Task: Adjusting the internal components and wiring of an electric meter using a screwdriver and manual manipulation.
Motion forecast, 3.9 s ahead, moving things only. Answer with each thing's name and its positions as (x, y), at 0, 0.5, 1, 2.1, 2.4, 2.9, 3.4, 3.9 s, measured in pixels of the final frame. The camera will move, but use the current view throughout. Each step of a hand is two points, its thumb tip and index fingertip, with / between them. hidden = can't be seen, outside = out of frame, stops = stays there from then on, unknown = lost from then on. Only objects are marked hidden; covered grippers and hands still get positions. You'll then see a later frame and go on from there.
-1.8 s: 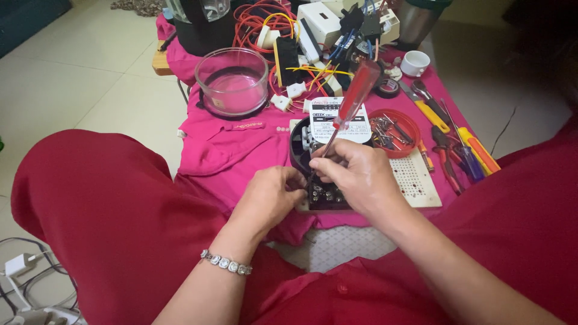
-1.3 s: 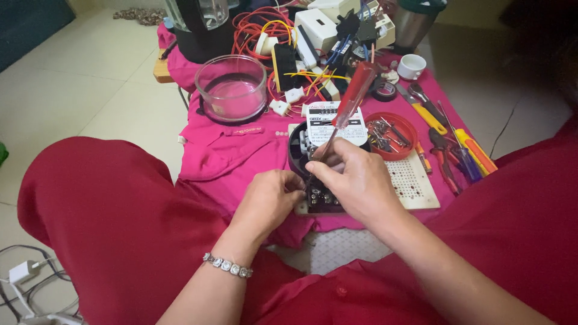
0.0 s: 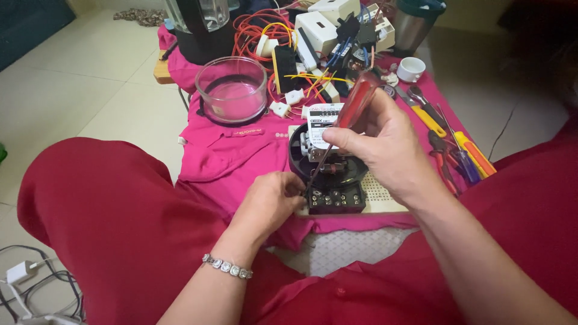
right hand: (330, 138)/(341, 110) (332, 145)/(338, 113) (333, 138)/(335, 90) (328, 143)/(327, 118) (336, 145)/(322, 109) (329, 144)/(326, 118) (329, 143)/(326, 120) (328, 151)/(322, 133)

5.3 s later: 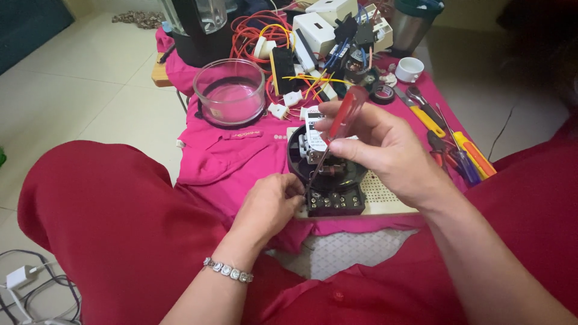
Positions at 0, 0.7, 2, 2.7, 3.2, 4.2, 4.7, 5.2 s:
right hand: (335, 149)/(322, 109) (328, 150)/(325, 127) (329, 152)/(320, 104) (332, 147)/(320, 118) (332, 151)/(318, 119) (334, 153)/(322, 102) stops

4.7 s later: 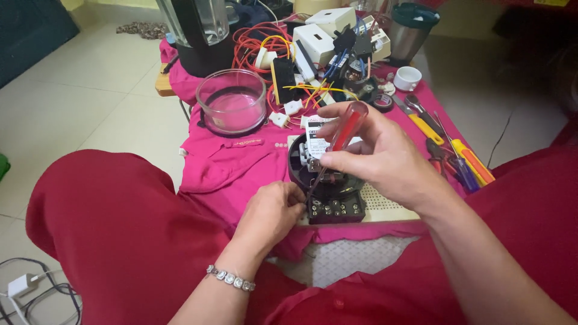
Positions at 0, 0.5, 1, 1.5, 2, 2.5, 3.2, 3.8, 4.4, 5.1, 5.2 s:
red-handled screwdriver: (334, 149) (334, 146) (333, 146) (332, 144) (332, 145) (331, 139) (329, 143) (321, 143) (312, 141) stops
right hand: (326, 162)/(322, 113) (325, 158)/(323, 113) (326, 153)/(333, 134) (330, 151)/(326, 129) (316, 146)/(335, 129) (335, 144)/(319, 94) (322, 138)/(332, 111) (314, 69)/(298, 114) (296, 106)/(277, 75) (299, 77)/(280, 89) (289, 79)/(278, 94)

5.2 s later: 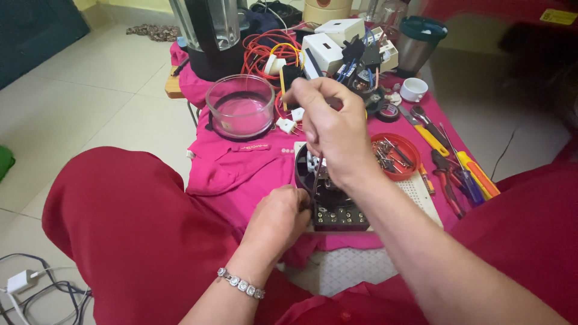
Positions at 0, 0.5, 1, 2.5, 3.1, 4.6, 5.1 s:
red-handled screwdriver: (323, 152) (333, 150) (325, 151) (430, 150) (411, 154) (410, 144) (408, 148)
left hand: (301, 217)/(305, 212) (303, 218)/(306, 210) (303, 216)/(306, 210) (300, 215)/(302, 214) (302, 201)/(301, 197) (384, 202)/(382, 193) (384, 202)/(383, 193)
right hand: (302, 86)/(290, 101) (333, 68)/(330, 119) (303, 85)/(310, 101) (420, 155)/(423, 133) (398, 166)/(405, 138) (405, 151)/(410, 128) (395, 163)/(397, 141)

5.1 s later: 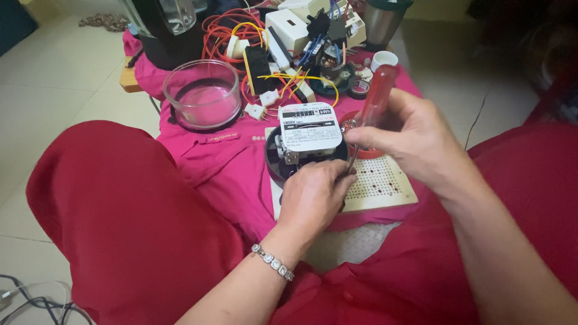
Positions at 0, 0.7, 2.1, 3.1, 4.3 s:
right hand: (353, 140)/(355, 118) (369, 135)/(355, 96) (362, 140)/(367, 109) (368, 147)/(366, 114) (362, 128)/(376, 109)

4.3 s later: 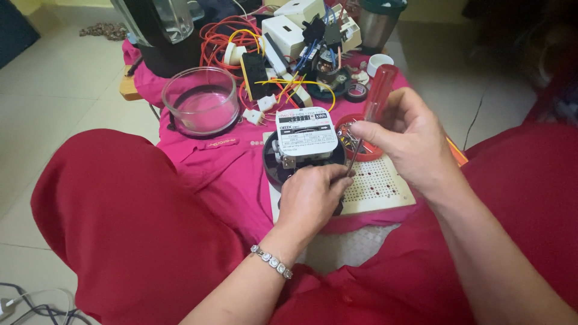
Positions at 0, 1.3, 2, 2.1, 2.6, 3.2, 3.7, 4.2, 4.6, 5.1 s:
right hand: (358, 131)/(372, 112) (352, 144)/(356, 124) (363, 144)/(346, 128) (359, 147)/(353, 123) (358, 146)/(357, 123) (369, 141)/(352, 127) (363, 150)/(359, 131) (365, 137)/(378, 132) (359, 151)/(353, 131) (358, 144)/(356, 126)

